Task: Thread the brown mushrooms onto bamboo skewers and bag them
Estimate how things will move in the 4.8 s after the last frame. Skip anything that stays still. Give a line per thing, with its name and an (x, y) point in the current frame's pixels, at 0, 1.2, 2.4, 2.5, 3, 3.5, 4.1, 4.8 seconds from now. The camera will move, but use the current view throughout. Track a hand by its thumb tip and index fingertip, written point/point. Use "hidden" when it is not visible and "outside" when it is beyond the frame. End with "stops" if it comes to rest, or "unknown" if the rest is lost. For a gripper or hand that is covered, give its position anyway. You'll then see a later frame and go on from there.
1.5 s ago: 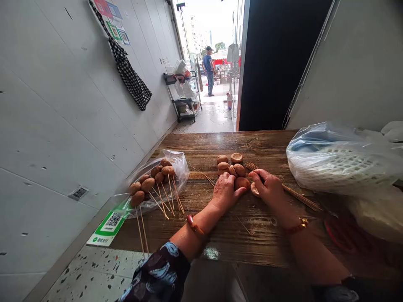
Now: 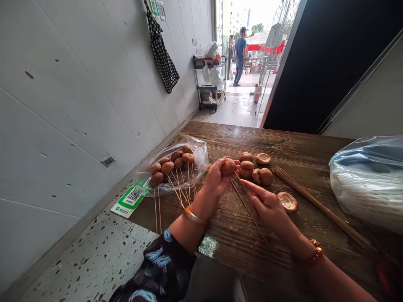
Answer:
brown mushroom cap: (228, 167) (232, 168) (235, 169) (235, 170) (231, 168) (233, 171) (241, 175) (232, 169)
bamboo skewer: (238, 177) (241, 179) (244, 180) stops
left hand: (227, 159)/(230, 159) (233, 159)/(231, 158) (237, 162)/(239, 155) (239, 164)/(242, 159) (233, 160)/(236, 159) (237, 162)/(239, 162) (245, 168)/(247, 167) (235, 160)/(236, 160)
right hand: (248, 193)/(240, 181) (247, 191)/(240, 180) (248, 187)/(242, 188) (248, 187)/(243, 189) (249, 190)/(244, 192) (248, 190)/(245, 193) (249, 188)/(248, 196) (250, 190)/(244, 191)

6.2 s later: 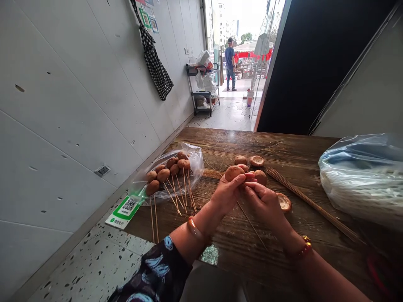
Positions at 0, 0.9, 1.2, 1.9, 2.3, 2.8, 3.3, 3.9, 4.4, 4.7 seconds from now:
brown mushroom cap: (234, 174) (227, 172) (227, 171) (211, 164) (211, 165) (216, 167) (221, 169) (219, 169) (214, 168) (212, 168)
bamboo skewer: hidden hidden hidden (229, 188) (235, 193) (235, 200) (233, 192) (228, 186) (231, 201) (233, 195)
bamboo skewer: (250, 221) (250, 221) (250, 221) (250, 221) (247, 215) (244, 207) (241, 200) (238, 183) (230, 189) (233, 186)
left hand: (246, 176)/(246, 168) (238, 172)/(239, 169) (238, 172)/(238, 169) (203, 158)/(215, 154) (203, 159)/(215, 155) (209, 159)/(222, 158) (214, 159)/(230, 162) (213, 159)/(225, 162) (205, 162)/(216, 159) (205, 162)/(212, 161)
right hand: (246, 188)/(241, 186) (239, 191)/(232, 184) (239, 191)/(231, 184) (239, 200)/(242, 203) (246, 200)/(248, 204) (246, 199)/(248, 204) (249, 199)/(250, 204) (252, 189)/(246, 187) (245, 197)/(241, 195) (245, 198)/(241, 197)

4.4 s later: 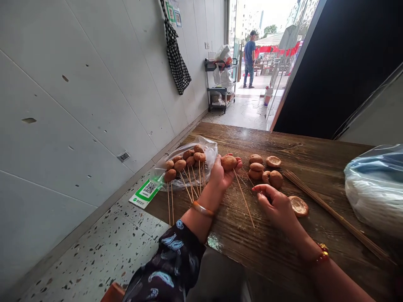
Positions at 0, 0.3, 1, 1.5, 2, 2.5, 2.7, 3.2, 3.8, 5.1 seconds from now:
brown mushroom cap: (229, 163) (227, 162) (233, 163) (234, 163) (235, 164) (237, 163) (238, 164) (243, 167) (249, 171) (249, 172)
bamboo skewer: (243, 196) (246, 191) (252, 197) (253, 199) (254, 200) (255, 204) (257, 207) (265, 212) (273, 221) (270, 223)
bamboo skewer: (247, 183) (251, 181) (243, 185) (246, 184) (246, 185) (248, 186) (249, 188) (256, 217) (260, 226) (260, 226)
left hand: (221, 155)/(231, 154) (221, 156)/(228, 155) (229, 156)/(236, 155) (229, 155)/(237, 154) (229, 155)/(238, 154) (242, 158)/(240, 155) (244, 160)/(241, 156) (249, 163)/(247, 159) (256, 168)/(254, 164) (247, 161)/(251, 162)
right hand: (260, 193)/(254, 191) (260, 194)/(254, 193) (247, 198)/(244, 196) (249, 197)/(243, 197) (248, 196)/(244, 197) (249, 196)/(245, 199) (248, 196)/(244, 199) (249, 195)/(247, 198) (252, 190)/(249, 196) (251, 193)/(244, 185)

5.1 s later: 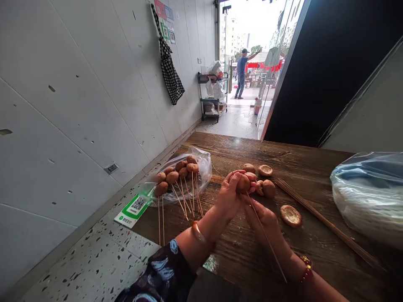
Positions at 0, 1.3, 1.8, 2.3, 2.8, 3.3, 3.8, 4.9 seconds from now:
brown mushroom cap: (243, 184) (243, 184) (246, 186) (244, 186) (249, 187) (324, 165) (314, 167) (247, 192)
brown mushroom cap: (291, 216) (291, 216) (291, 216) (291, 216) (291, 216) (291, 216) hidden (231, 170)
bamboo skewer: (266, 238) (251, 199) hidden hidden hidden (309, 201) (304, 204) (237, 180)
bamboo skewer: (256, 243) (248, 202) hidden hidden hidden (316, 203) (311, 206) (234, 184)
left hand: (241, 173)/(244, 173) (239, 172)/(245, 174) (246, 174)/(248, 177) (243, 173)/(247, 177) (249, 174)/(252, 177) (269, 196)/(270, 191) (286, 222)/(294, 218) (233, 165)/(232, 163)
right hand: (246, 206)/(239, 197) (251, 202)/(245, 200) (253, 199)/(248, 201) (245, 202)/(248, 213) (250, 200)/(255, 211) (312, 178)/(304, 184) (309, 179)/(300, 184) (253, 204)/(261, 217)

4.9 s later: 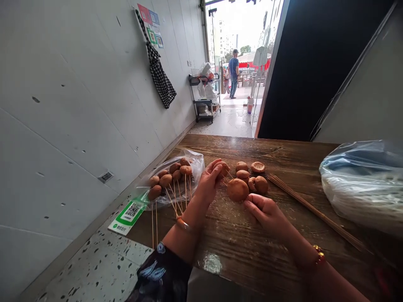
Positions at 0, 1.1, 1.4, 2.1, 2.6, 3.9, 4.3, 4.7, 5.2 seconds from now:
brown mushroom cap: (237, 190) (233, 194) (232, 195) (232, 194) (234, 194) (233, 192) (230, 194) (233, 194) (233, 193)
brown mushroom cap: (222, 169) (217, 173) (218, 173) (218, 174) (221, 176) (223, 178) (220, 178) (223, 178) (224, 179)
left hand: (223, 165)/(223, 162) (215, 165)/(219, 163) (216, 166)/(217, 165) (219, 167)/(219, 165) (226, 169)/(223, 166) (211, 163)/(224, 165) (215, 165)/(225, 169) (229, 172)/(227, 170) (232, 174)/(230, 171)
right hand: (243, 201)/(252, 214) (238, 207)/(246, 218) (237, 207)/(244, 218) (237, 205)/(242, 216) (238, 203)/(241, 215) (237, 201)/(241, 212) (234, 205)/(237, 217) (236, 203)/(238, 215) (236, 202)/(240, 215)

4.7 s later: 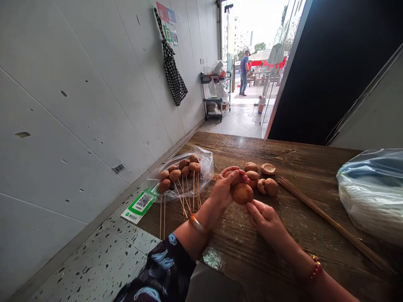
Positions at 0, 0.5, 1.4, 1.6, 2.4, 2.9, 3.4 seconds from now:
brown mushroom cap: (242, 194) (243, 193) (245, 184) (247, 182) (241, 184) (244, 180) (236, 185)
brown mushroom cap: (233, 177) (234, 177) (233, 171) (235, 169) (230, 171) (234, 166) (229, 172)
bamboo skewer: hidden hidden (253, 195) (254, 193) (250, 196) (254, 196) (245, 202)
bamboo skewer: hidden hidden (250, 198) (252, 196) (247, 197) (251, 198) (240, 205)
left hand: (240, 171)/(238, 169) (243, 173)/(240, 171) (218, 163)/(231, 163) (223, 162)/(234, 165) (231, 169)/(230, 166) (223, 164)/(236, 164) (225, 168)/(234, 168)
right hand: (246, 203)/(247, 215) (246, 202)/(248, 215) (255, 201)/(252, 192) (256, 198)/(251, 193) (253, 201)/(246, 205) (254, 203)/(257, 193) (245, 220)/(248, 215)

